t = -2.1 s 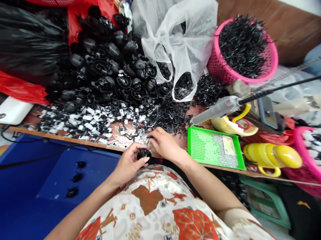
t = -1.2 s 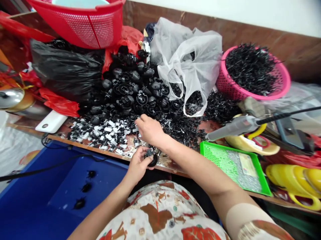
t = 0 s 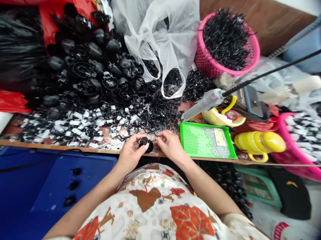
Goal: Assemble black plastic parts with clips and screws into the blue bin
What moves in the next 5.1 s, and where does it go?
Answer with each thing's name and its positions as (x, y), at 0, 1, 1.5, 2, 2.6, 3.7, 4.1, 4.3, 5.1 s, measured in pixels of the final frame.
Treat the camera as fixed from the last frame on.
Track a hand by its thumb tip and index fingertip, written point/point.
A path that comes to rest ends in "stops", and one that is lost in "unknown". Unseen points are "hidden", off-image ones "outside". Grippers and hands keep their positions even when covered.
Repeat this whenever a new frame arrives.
black round plastic housing: (146, 145) (146, 155) (135, 148) (144, 147) (143, 147) (132, 145) (131, 142) stops
left hand: (149, 144)/(147, 139) (145, 148)/(145, 147) (133, 141)/(133, 137) (139, 140)/(141, 137) (140, 139)/(139, 138) (128, 134)/(129, 135) stops
right hand: (156, 137)/(156, 137) (147, 143)/(153, 148) (151, 125)/(150, 125) (147, 131)/(149, 134) (151, 140)/(146, 139) (152, 135)/(150, 134) (153, 104)/(152, 104) (148, 100)/(149, 94) (147, 100)/(150, 91)

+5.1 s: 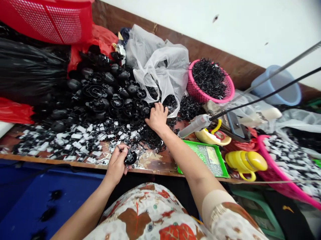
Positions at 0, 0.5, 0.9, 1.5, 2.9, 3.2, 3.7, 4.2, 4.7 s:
black round plastic housing: (130, 157) (129, 157) (138, 160) (137, 159) (138, 159) (139, 160) (140, 159) (144, 166) (150, 155)
small black plastic clip: hidden (154, 121) (151, 154) (152, 159) hidden hidden hidden hidden hidden
left hand: (127, 148)/(128, 149) (126, 148)/(126, 149) (138, 151)/(136, 152) (138, 151)/(136, 151) (140, 158)/(139, 153) (141, 158)/(139, 151) (144, 164)/(140, 144) (147, 167)/(148, 161) (156, 162)/(155, 150)
right hand: (147, 118)/(150, 110) (154, 119)/(154, 121) (155, 157)/(155, 155) (154, 162)/(151, 156) (151, 159)/(148, 147) (149, 160)/(146, 157) (148, 169)/(148, 162) (148, 163)/(146, 161) (156, 156)/(156, 163)

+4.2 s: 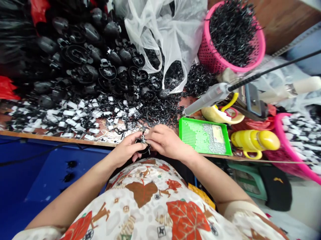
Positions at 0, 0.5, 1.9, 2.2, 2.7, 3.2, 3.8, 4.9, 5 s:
black round plastic housing: (143, 144) (173, 134) (198, 138) (195, 138) (194, 138) (196, 140) (198, 141) (195, 142) (195, 141)
gray electric screwdriver: (207, 99) (207, 99) (220, 104) (224, 105) (233, 119) (235, 114) (225, 108) (229, 117) (229, 115)
left hand: (147, 146)/(148, 139) (156, 140)/(155, 129) (180, 135)/(171, 131) (179, 134)/(171, 131) (180, 134)/(172, 131) (180, 135)/(172, 132) (180, 130)/(174, 135) (177, 133)/(175, 137) (177, 134)/(176, 137)
right hand: (147, 141)/(145, 140) (156, 134)/(156, 142) (198, 106)/(200, 106) (203, 107)/(208, 100) (198, 123)/(196, 116) (205, 119)/(202, 112) (203, 109)/(206, 109) (196, 120)/(195, 119) (197, 119)/(196, 117)

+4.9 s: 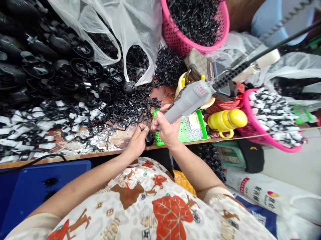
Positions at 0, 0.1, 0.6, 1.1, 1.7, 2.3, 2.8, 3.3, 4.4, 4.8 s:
black round plastic housing: (149, 139) (150, 138) (149, 138) (147, 135) (145, 133) (62, 192) (30, 222) stops
gray electric screwdriver: (187, 103) (187, 101) (194, 93) (202, 93) (170, 101) (168, 101) (166, 95) (163, 84) stops
right hand: (156, 112)/(159, 110) (158, 110)/(160, 107) (172, 98)/(176, 96) (174, 97)/(179, 91) (147, 112)/(151, 109) (150, 108)/(157, 100) (146, 104)/(156, 97) (131, 138)/(133, 133) (110, 131)/(115, 129) (110, 134)/(116, 129)

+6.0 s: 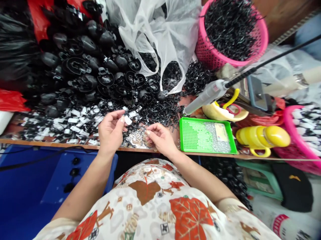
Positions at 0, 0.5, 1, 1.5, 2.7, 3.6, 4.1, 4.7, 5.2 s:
small white and black clip: hidden (126, 131) (149, 136) (148, 132) (149, 135) (151, 137) (150, 138) (158, 123) (184, 133)
left hand: (123, 117)/(123, 111) (133, 131)/(133, 123) (148, 139)/(151, 132) (150, 136)/(149, 127) (149, 138)/(149, 130) (154, 141)/(151, 135) (152, 142)/(155, 137) (156, 119)/(158, 113) (172, 106)/(173, 90)
right hand: (146, 130)/(148, 131) (165, 126)/(167, 126) (154, 135)/(152, 135) (152, 134)/(152, 133) (156, 135)/(156, 137) (155, 133)/(156, 138) (153, 141)/(150, 139) (158, 127)/(159, 121) (184, 138)/(189, 130)

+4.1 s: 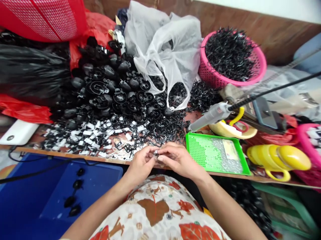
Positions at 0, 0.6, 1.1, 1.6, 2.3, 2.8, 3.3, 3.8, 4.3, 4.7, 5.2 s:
black round plastic housing: (170, 111) (170, 111) (172, 116) (157, 173) (151, 162) (155, 159) (146, 163) (138, 163) (140, 160) (148, 152) (155, 159)
small white and black clip: (156, 153) (165, 138) (190, 150) (153, 172) (149, 156) (153, 152) (144, 159) hidden hidden hidden hidden
left hand: (159, 157)/(161, 152) (163, 134)/(164, 129) (178, 123)/(179, 109) (156, 172)/(156, 168) (152, 158)/(148, 152) (156, 157)/(154, 151) (153, 163)/(148, 156) (141, 163)/(139, 157) (142, 156)/(139, 153) (150, 149)/(147, 144) (158, 157)/(154, 151)
right hand: (160, 156)/(156, 155) (164, 143)/(166, 137) (191, 155)/(196, 147) (153, 179)/(152, 170) (166, 150)/(165, 149) (164, 151)/(165, 153) (150, 170)/(144, 158) (139, 136)/(136, 134) (131, 128)/(131, 127) (157, 141)/(161, 143) (161, 145)/(165, 152)

